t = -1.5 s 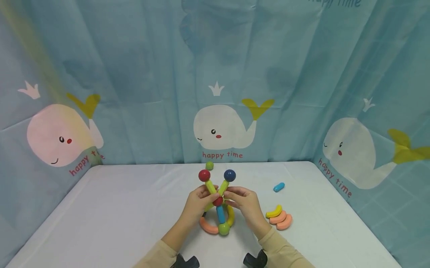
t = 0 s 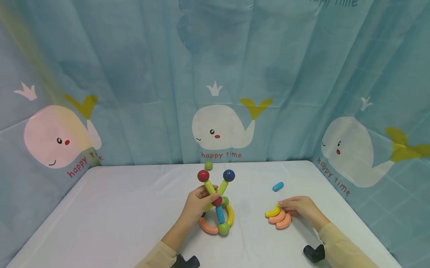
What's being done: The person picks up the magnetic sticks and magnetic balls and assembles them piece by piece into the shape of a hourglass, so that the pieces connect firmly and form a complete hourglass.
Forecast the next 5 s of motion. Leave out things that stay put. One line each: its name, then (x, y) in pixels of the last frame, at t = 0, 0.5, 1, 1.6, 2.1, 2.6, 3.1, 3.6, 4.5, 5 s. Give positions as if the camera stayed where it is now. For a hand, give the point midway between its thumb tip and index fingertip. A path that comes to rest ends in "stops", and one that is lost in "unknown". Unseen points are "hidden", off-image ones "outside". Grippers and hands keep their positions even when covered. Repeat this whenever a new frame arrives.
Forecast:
yellow curved magnetic stick: (274, 213) (269, 211) (266, 212) (249, 192) (233, 166) (218, 165) (214, 166) (213, 165) (213, 164) (214, 168)
right hand: (277, 206) (267, 204) (263, 210) (242, 192) (226, 166) (211, 164) (207, 167) stops

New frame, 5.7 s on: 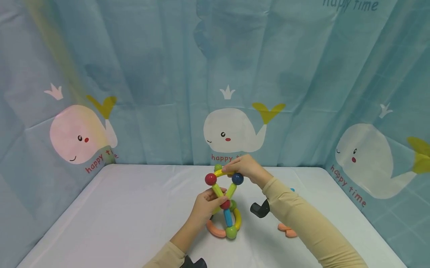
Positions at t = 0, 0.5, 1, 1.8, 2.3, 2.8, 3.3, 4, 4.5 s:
right hand: (219, 171) (222, 170) (225, 171) (225, 173) (230, 172) (234, 204) (221, 216) (224, 213) (279, 182)

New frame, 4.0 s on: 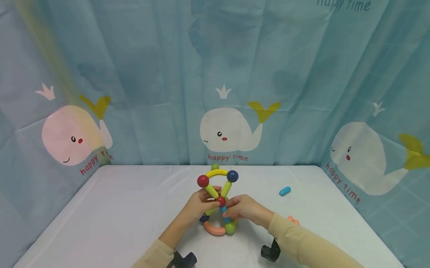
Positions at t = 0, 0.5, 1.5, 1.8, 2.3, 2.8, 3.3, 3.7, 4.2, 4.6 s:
partly built magnetic hourglass: (221, 202) (220, 202) (220, 197) (219, 194) (220, 193) (220, 194) (219, 195) (219, 194) (213, 194) (212, 194)
yellow curved magnetic stick: (217, 172) (217, 172) (213, 169) (209, 168) (208, 168) (208, 168) (208, 168) (208, 167) (201, 168) (200, 168)
short blue magnetic stick: (285, 191) (285, 191) (285, 194) (273, 185) (240, 179) (227, 184) (226, 185) (225, 186) (217, 186) (216, 186)
left hand: (217, 197) (217, 197) (216, 193) (215, 191) (215, 190) (215, 190) (216, 190) (215, 190) (208, 189) (208, 189)
right hand: (221, 213) (275, 181) (284, 191) (270, 185) (236, 178) (222, 184) (219, 186) (219, 188) (225, 174) (222, 162)

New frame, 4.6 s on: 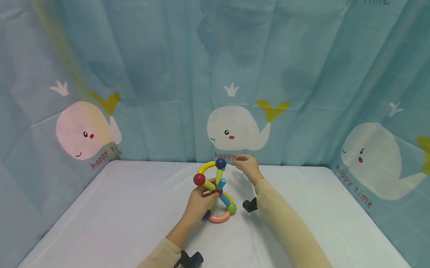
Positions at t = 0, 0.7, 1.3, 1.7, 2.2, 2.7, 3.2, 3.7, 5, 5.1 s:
right hand: (229, 160) (222, 161) (220, 161) (217, 164) (217, 170) (227, 169) (230, 172) (224, 175) stops

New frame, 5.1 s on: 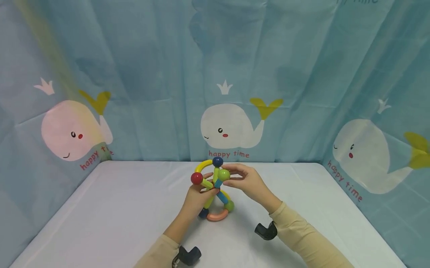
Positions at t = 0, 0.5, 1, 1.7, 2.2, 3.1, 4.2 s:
peach curved magnetic stick: (284, 218) (284, 218) (284, 218) (284, 218) (284, 218) (274, 219) (237, 164)
right hand: (218, 176) (219, 176) (229, 176) (284, 204) (284, 214) (268, 216) (227, 162)

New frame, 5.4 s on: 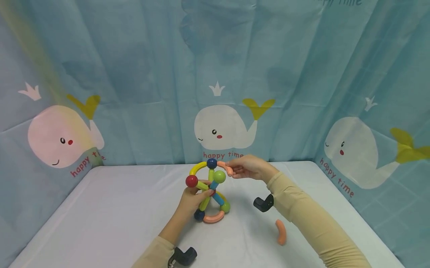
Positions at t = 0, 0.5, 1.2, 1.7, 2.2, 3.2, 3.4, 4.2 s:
peach curved magnetic stick: (282, 232) (282, 232) (282, 232) (282, 232) (282, 232) (283, 235) (282, 237) (253, 219)
right hand: (222, 168) (219, 167) (222, 168) (242, 191) (284, 219) (274, 229) (273, 231) (242, 214)

